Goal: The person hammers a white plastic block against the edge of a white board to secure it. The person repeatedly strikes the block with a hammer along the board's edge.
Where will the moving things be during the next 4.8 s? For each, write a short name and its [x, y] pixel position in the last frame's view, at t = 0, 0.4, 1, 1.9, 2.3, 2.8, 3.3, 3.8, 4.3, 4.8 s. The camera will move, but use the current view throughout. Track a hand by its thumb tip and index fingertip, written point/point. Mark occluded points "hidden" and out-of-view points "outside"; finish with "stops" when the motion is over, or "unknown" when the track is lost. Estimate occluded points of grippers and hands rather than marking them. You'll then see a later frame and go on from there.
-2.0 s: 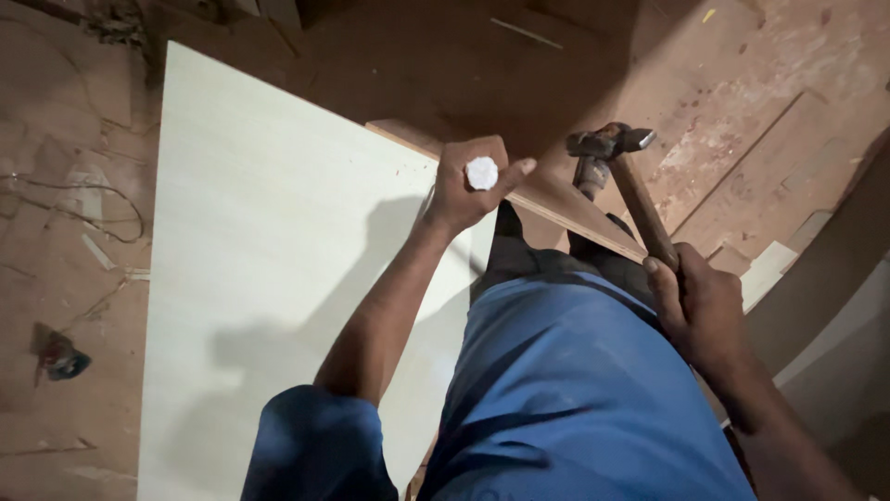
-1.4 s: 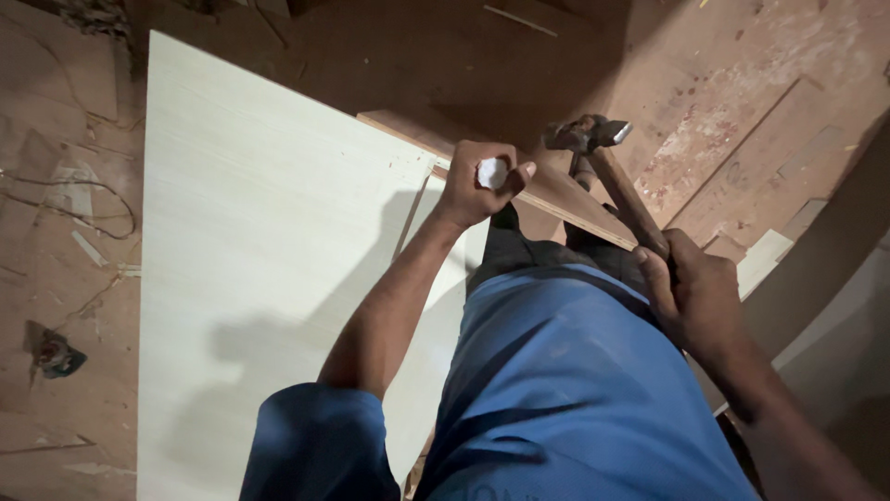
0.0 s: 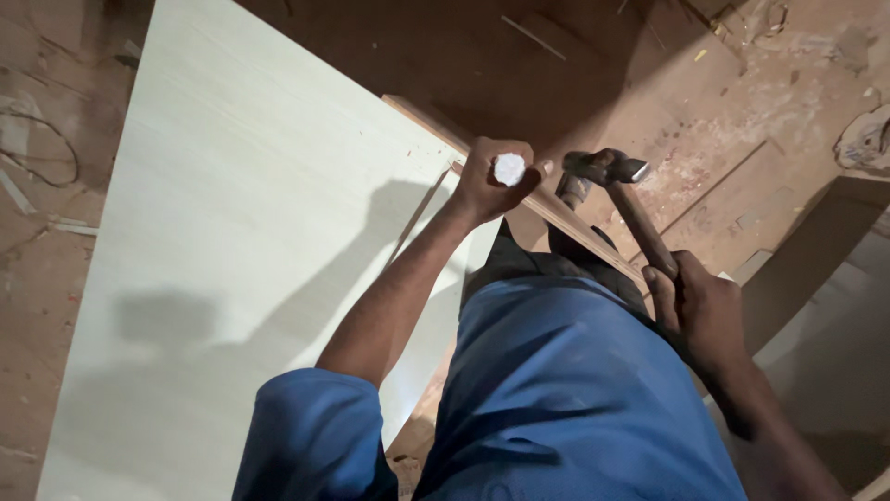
chisel with white plastic handle: [509, 168] [523, 172] [513, 155] [535, 172] [534, 180] [522, 196] [515, 197] [507, 197] [477, 155] [523, 197]
hammer with wooden handle: [634, 217] [631, 217] [690, 216] [665, 220] [648, 204] [793, 345] [582, 236] [578, 235] [646, 231] [638, 251]
left hand: [548, 166]/[514, 181] [556, 170]/[523, 184] [549, 153]/[515, 173] [569, 172]/[539, 185] [569, 180]/[542, 191] [557, 196]/[530, 206] [525, 206]/[526, 211] [547, 192]/[521, 201] [515, 143]/[489, 175] [552, 192]/[527, 202]
right hand: [649, 269]/[661, 270] [646, 267]/[657, 265] [684, 263]/[679, 273] [673, 273]/[675, 277] [681, 258]/[693, 257] [692, 298]/[681, 294] [632, 296]/[650, 286] [624, 291]/[642, 273] [652, 286]/[661, 291] [638, 284]/[648, 277]

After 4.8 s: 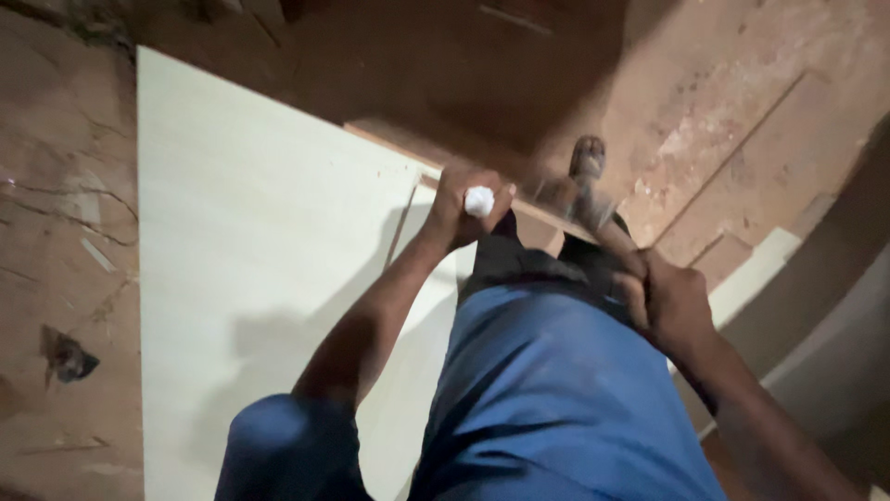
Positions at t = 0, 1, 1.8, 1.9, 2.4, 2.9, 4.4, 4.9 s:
chisel with white plastic handle: [478, 200] [344, 170] [353, 150] [352, 156] [381, 201] [438, 224] [423, 230] [441, 190]
hammer with wooden handle: [609, 235] [590, 185] [566, 168] [562, 166] [569, 173] [562, 212] [593, 213] [573, 241]
left hand: [508, 190]/[484, 205] [350, 133]/[365, 168] [361, 114]/[376, 141] [351, 130]/[365, 139] [406, 171]/[410, 205] [468, 194]/[447, 228] [454, 201]/[438, 229] [480, 181]/[454, 199]
right hand: [613, 270]/[625, 260] [605, 237]/[622, 240] [580, 220]/[602, 230] [574, 216]/[596, 225] [583, 224]/[602, 232] [586, 254]/[597, 241] [612, 260]/[627, 254] [612, 275]/[620, 256]

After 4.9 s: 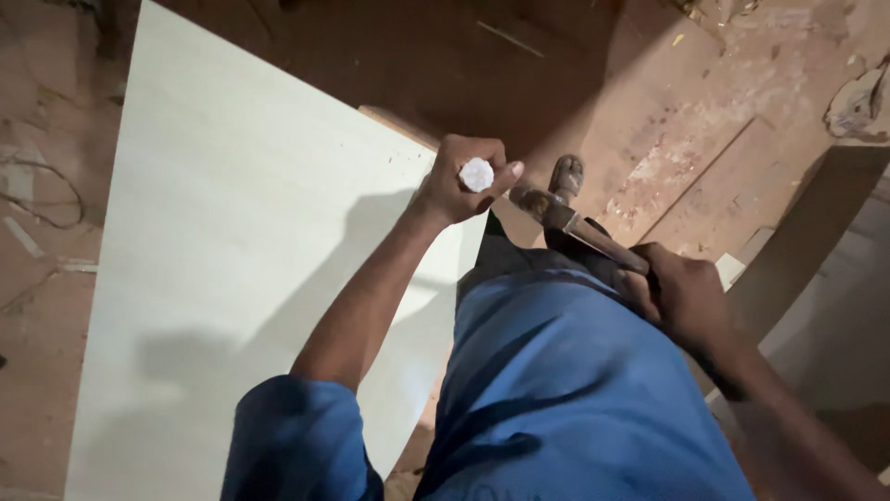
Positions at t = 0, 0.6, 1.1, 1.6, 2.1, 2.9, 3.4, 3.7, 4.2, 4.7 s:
chisel with white plastic handle: [477, 174] [505, 184] [497, 186] [505, 190] [446, 153] [471, 212] [450, 231] [440, 241] [427, 253] [438, 264]
hammer with wooden handle: [591, 238] [610, 224] [602, 221] [595, 212] [623, 203] [561, 220] [680, 279] [678, 245] [674, 187] [531, 161]
left hand: [518, 168]/[488, 184] [541, 198]/[507, 197] [529, 204]/[498, 202] [530, 184]/[512, 182] [487, 131]/[462, 164] [498, 199]/[487, 196] [536, 69]/[514, 72] unknown
right hand: [629, 271]/[635, 254] [631, 266]/[640, 257] [634, 268]/[640, 252] [623, 253]/[640, 245] [634, 253]/[644, 256] [617, 258]/[625, 241] [690, 269]/[683, 282] unknown

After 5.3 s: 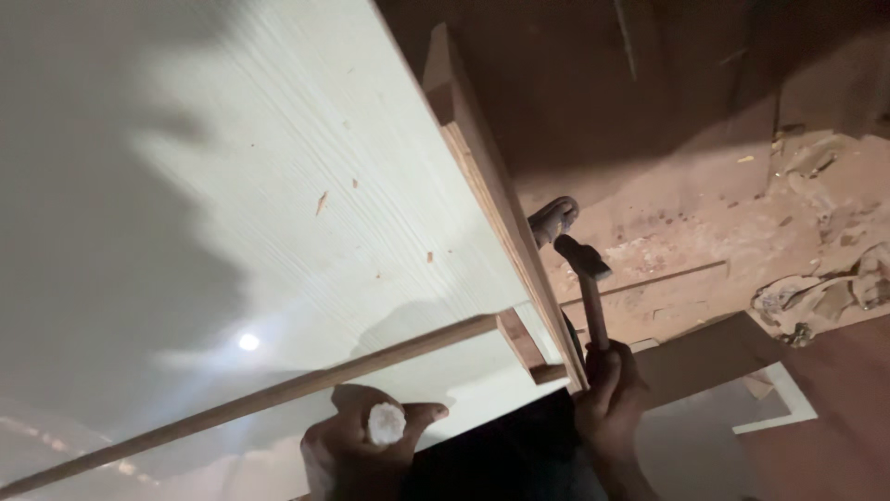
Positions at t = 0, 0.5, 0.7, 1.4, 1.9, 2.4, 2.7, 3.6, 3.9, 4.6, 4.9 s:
chisel with white plastic handle: [387, 423] [378, 414] [373, 418] [405, 428] outside outside outside outside [554, 434] outside outside
hammer with wooden handle: [591, 299] [581, 295] [574, 291] [587, 299] outside outside outside outside outside outside outside
left hand: [441, 403]/[392, 411] [437, 401]/[387, 410] [432, 399]/[389, 409] [462, 429]/[417, 426] outside outside outside outside [615, 456]/[605, 427] outside outside
right hand: [614, 350]/[591, 351] [604, 349]/[585, 341] [603, 348]/[584, 343] [600, 360]/[597, 353] outside outside outside outside outside outside outside

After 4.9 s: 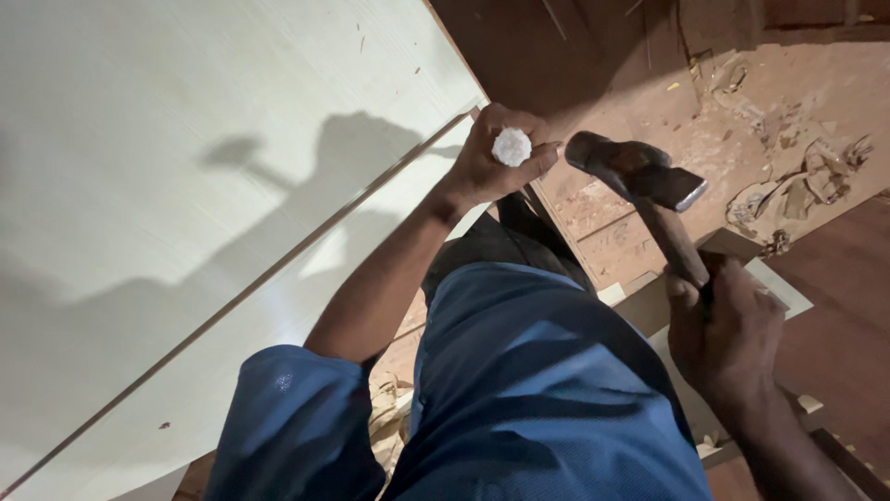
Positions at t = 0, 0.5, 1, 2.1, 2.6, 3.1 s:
chisel with white plastic handle: [512, 146] [523, 160] [537, 176] [516, 140] [528, 200] [539, 145]
hammer with wooden handle: [665, 227] [654, 249] [608, 216] [680, 221] [591, 237] [641, 232]
left hand: [556, 155]/[524, 161] [557, 161]/[528, 164] [567, 184]/[560, 165] [563, 145]/[524, 156] [553, 206]/[527, 195] [564, 160]/[550, 153]
right hand: [677, 272]/[689, 268] [663, 274]/[681, 266] [657, 278]/[680, 270] [687, 283]/[702, 288] [630, 284]/[650, 272] [653, 282]/[669, 282]

